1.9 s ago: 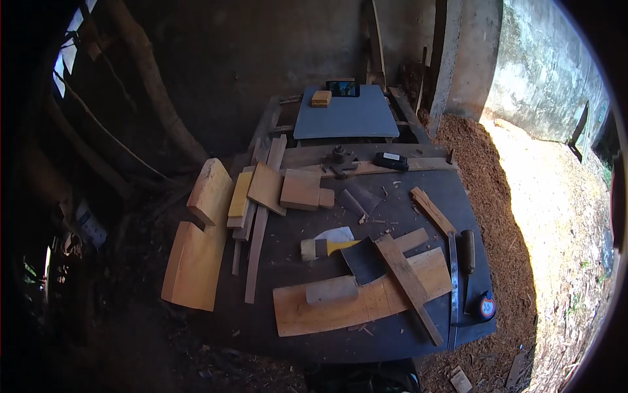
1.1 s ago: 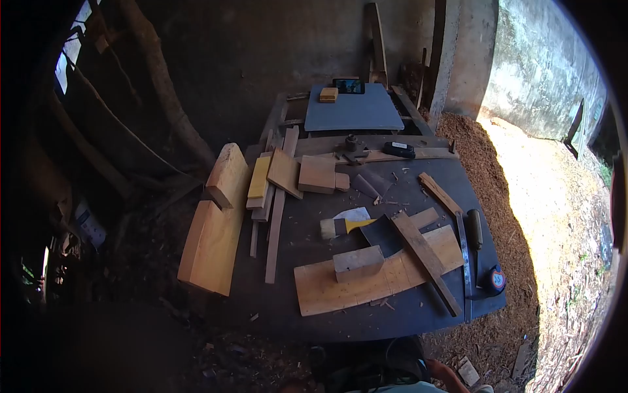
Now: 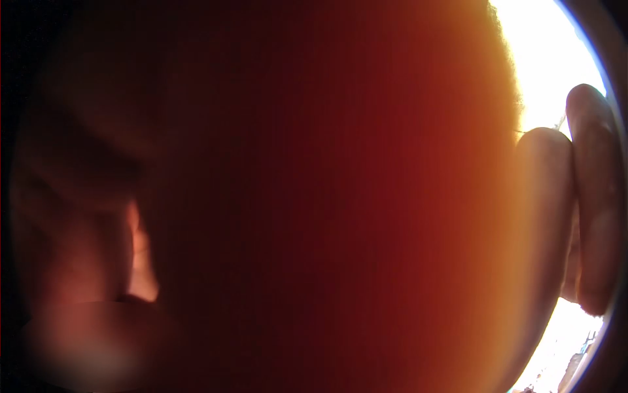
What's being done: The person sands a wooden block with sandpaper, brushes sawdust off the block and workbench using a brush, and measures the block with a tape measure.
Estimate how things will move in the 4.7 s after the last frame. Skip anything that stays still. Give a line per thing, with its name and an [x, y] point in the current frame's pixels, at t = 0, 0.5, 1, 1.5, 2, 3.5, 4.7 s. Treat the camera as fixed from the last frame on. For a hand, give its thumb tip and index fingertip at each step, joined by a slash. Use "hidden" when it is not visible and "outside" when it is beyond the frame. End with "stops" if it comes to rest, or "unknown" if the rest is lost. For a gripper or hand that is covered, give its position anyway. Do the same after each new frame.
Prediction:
small rectangular wooden block: hidden hidden [341, 196] [333, 186] [323, 202] [300, 194] [328, 186]
dark sandpaper sheet: [347, 183] [347, 183] [347, 183] [340, 177] [333, 186] [313, 187] [341, 183]
left hand: [367, 246]/[347, 189] [403, 245]/[357, 193] [354, 195]/[345, 189] [349, 189]/[337, 183] [332, 212]/[320, 191] [312, 200]/[291, 188] [330, 197]/[322, 183]

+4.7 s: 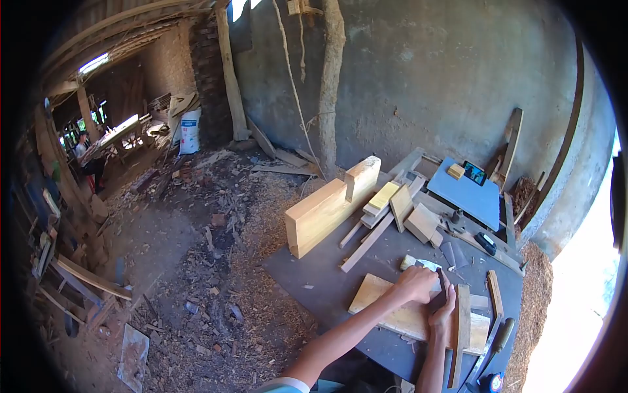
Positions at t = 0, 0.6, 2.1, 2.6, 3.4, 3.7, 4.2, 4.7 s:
left hand: [426, 298]/[427, 283] [442, 293]/[429, 286] [438, 279]/[425, 283] [439, 278]/[426, 283] [422, 279]/[417, 281] stops
right hand: [454, 285]/[439, 270] [458, 287]/[441, 271] [436, 294]/[442, 272] [423, 298]/[439, 271] [466, 287]/[439, 272] [468, 285]/[443, 271] [457, 276]/[444, 263] [439, 281]/[442, 265]

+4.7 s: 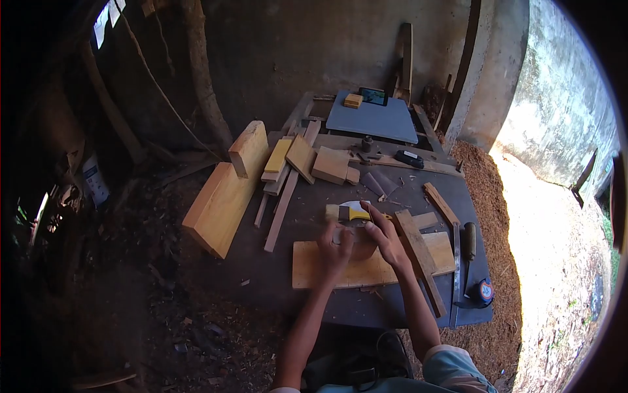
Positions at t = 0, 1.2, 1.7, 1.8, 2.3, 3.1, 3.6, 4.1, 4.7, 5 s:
dark sandpaper sheet: [376, 233] [379, 239] [381, 241] [381, 239] [377, 262] [377, 263] [380, 254] [376, 251] [367, 250] [385, 240]
left hand: [347, 228]/[345, 233] [342, 229]/[342, 231] [343, 227]/[344, 229] [343, 228]/[344, 231] [349, 227]/[349, 230] [373, 254]/[363, 230] [375, 252]/[362, 228] [370, 252]/[351, 217] [352, 247]/[346, 216] [336, 222]/[351, 211]
right hand: [367, 224]/[364, 204] [372, 214]/[358, 209] [369, 212]/[360, 209] [369, 204]/[361, 203] [385, 234]/[368, 231] [377, 240]/[373, 232] [374, 275]/[365, 231] [381, 267]/[365, 226] [365, 272]/[366, 228] [381, 253]/[386, 215]

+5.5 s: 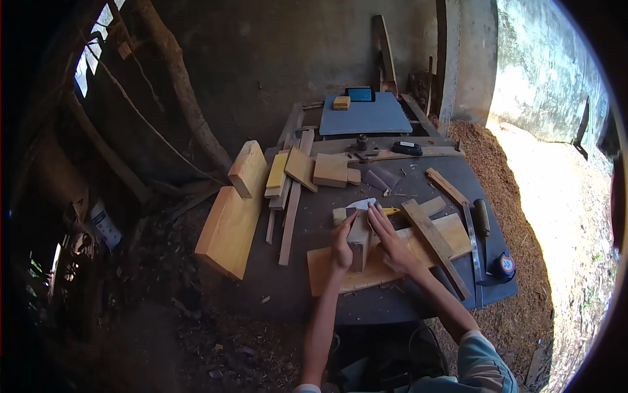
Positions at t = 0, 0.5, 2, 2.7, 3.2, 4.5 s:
dark sandpaper sheet: [375, 235] [371, 240] [374, 220] [377, 214] [357, 228] [348, 244]
left hand: [346, 228]/[360, 215] [345, 218]/[357, 204] [370, 251]/[360, 232] [366, 253]/[361, 242] [367, 253]/[361, 244] [363, 250]/[356, 234]
right hand: [382, 247]/[370, 211] [384, 264]/[352, 241] [386, 244]/[364, 222] [380, 251]/[352, 233] [377, 240]/[347, 221] [372, 247]/[338, 234]

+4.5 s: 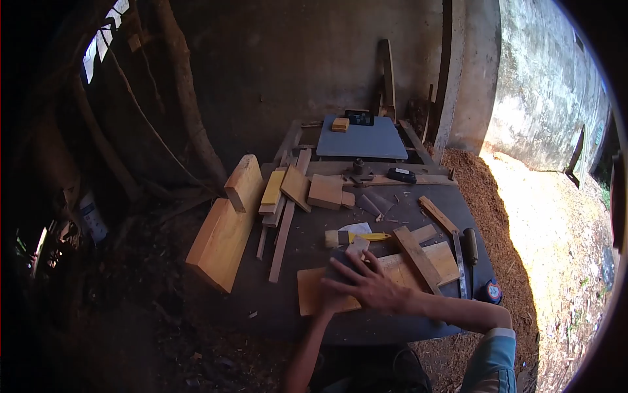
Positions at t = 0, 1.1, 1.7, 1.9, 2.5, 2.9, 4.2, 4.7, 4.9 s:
small rectangular wooden block: [354, 254] [359, 258] [358, 273] [348, 275] [346, 263] [347, 263] [354, 267] stops
dark sandpaper sheet: [341, 266] [375, 257] [377, 276] [373, 281] [354, 266] [352, 259] [359, 260] [361, 259] [369, 265]
left hand: [353, 273]/[347, 257] [366, 268]/[354, 251] [357, 258]/[353, 255] [339, 260]/[325, 252] [344, 251]/[348, 243] [347, 254]/[347, 246] [376, 278]/[354, 241] [365, 277]/[357, 246] [370, 278]/[357, 242]
right hand: [363, 271]/[332, 256] [371, 276]/[369, 232] [385, 266]/[365, 250] [379, 286]/[364, 262] [340, 256]/[349, 221] [347, 263]/[352, 233] [334, 235]/[335, 226] [349, 257]/[345, 243] [340, 243]/[338, 234]

